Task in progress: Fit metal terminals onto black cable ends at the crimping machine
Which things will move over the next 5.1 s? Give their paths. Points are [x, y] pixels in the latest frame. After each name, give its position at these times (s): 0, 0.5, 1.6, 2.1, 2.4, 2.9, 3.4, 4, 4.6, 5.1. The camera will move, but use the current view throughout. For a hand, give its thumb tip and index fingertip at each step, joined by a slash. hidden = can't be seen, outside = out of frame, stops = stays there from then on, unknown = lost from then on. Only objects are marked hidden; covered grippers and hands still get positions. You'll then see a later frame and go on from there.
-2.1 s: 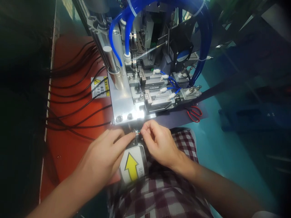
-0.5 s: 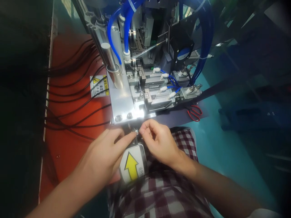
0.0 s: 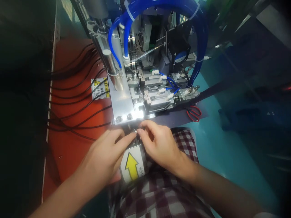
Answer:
black cable with stripped end: [85, 137] [87, 138] [85, 139] [84, 137] [84, 137] [84, 139] [83, 139] [78, 136] [76, 140] [76, 138]
left hand: [123, 144]/[134, 134] [125, 142]/[134, 136] [123, 143]/[131, 137] [121, 142]/[131, 137] [119, 142]/[130, 136] [119, 142]/[131, 136] [120, 143]/[131, 137] [113, 144]/[119, 137] [87, 149]/[102, 144] [87, 151]/[103, 145]
right hand: [141, 130]/[139, 132] [138, 131]/[140, 137] [139, 128]/[143, 137] [141, 128]/[144, 137] [141, 129]/[143, 138] [140, 129]/[143, 136] [142, 126]/[145, 137] stops

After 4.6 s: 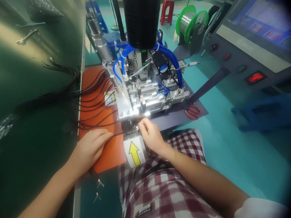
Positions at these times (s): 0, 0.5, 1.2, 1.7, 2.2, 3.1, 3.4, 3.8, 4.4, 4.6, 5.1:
black cable with stripped end: hidden hidden hidden hidden [91, 125] [96, 137] [103, 132] [101, 132] [96, 135] stops
bundle of black cables: [57, 96] [57, 96] [57, 96] [57, 96] [57, 96] [57, 96] [57, 96] [57, 96] [37, 104] [45, 103] [43, 101]
left hand: [103, 138]/[112, 136] [103, 139]/[113, 137] [106, 144]/[114, 133] [105, 134]/[111, 123] [99, 133]/[108, 124] [122, 145]/[129, 142] [134, 140]/[139, 138] [134, 137]/[137, 138] [21, 117]/[15, 116] [26, 121]/[16, 122] [37, 115]/[26, 112]
right hand: [140, 124]/[144, 130] [140, 123]/[144, 130] [157, 128]/[157, 135] [159, 139]/[160, 146] [161, 139]/[161, 145] [155, 133]/[154, 140] [142, 135]/[144, 139] [138, 137]/[140, 135] [137, 143]/[140, 151] [138, 145]/[140, 152] [137, 145]/[139, 153]

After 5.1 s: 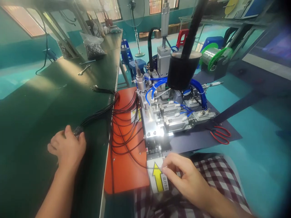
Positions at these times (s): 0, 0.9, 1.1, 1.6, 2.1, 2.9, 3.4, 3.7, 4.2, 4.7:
black cable with stripped end: [128, 151] [130, 147] [129, 152] [130, 145] [131, 143] [130, 141] stops
bundle of black cables: [93, 117] [108, 116] stops
left hand: [88, 128]/[81, 124] [160, 159]/[161, 160] [158, 163]/[159, 166] [162, 156]/[156, 158] [164, 155]/[156, 152] [159, 152]/[156, 152] [160, 152]/[156, 157] [160, 153]/[155, 157] [161, 155]/[156, 160] [162, 155]/[156, 160]
right hand: [164, 167]/[166, 176] [166, 158]/[166, 162] [168, 161]/[168, 169] [167, 151]/[165, 150] [162, 151]/[161, 153] [158, 156]/[160, 159] [161, 153]/[161, 154] [160, 153]/[163, 155] [158, 154]/[163, 156] [162, 149]/[163, 152]

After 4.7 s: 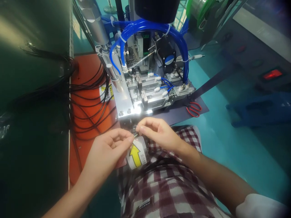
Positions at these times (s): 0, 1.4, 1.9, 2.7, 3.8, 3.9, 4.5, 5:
left hand: [137, 137]/[132, 142] [134, 134]/[129, 141] [131, 134]/[129, 140] [136, 134]/[131, 143] [136, 134]/[131, 143] [136, 134]/[131, 141] [134, 136]/[132, 134] [126, 136]/[134, 130]
right hand: [137, 130]/[138, 133] [133, 135]/[137, 137] [133, 136]/[136, 137] [138, 130]/[139, 135] [135, 132]/[139, 139] [137, 129]/[141, 138] [141, 128]/[144, 133] [139, 124]/[144, 129]

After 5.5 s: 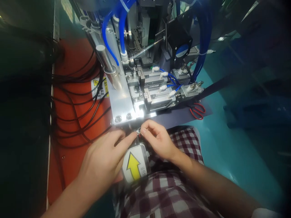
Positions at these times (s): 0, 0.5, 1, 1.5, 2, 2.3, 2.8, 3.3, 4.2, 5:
left hand: [121, 145]/[133, 134] [120, 150]/[134, 134] [120, 152]/[134, 134] [119, 149]/[134, 135] [119, 148]/[134, 134] [119, 149]/[134, 135] [122, 146]/[134, 134] stops

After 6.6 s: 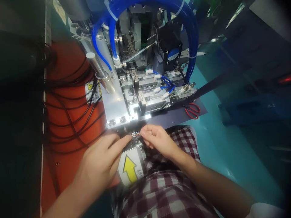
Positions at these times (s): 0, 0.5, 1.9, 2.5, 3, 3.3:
black cable with stripped end: [74, 131] [75, 131] [70, 132] [70, 136] [59, 141] [60, 148]
left hand: [121, 146]/[129, 138] [117, 147]/[127, 140] [114, 146]/[126, 138] [101, 152]/[104, 147] [90, 154]/[101, 149] [85, 166]/[104, 152]
right hand: [138, 131]/[141, 138] [137, 130]/[140, 138] [140, 126]/[139, 137] [136, 130]/[142, 140] [136, 130]/[141, 139] [147, 129]/[145, 138]

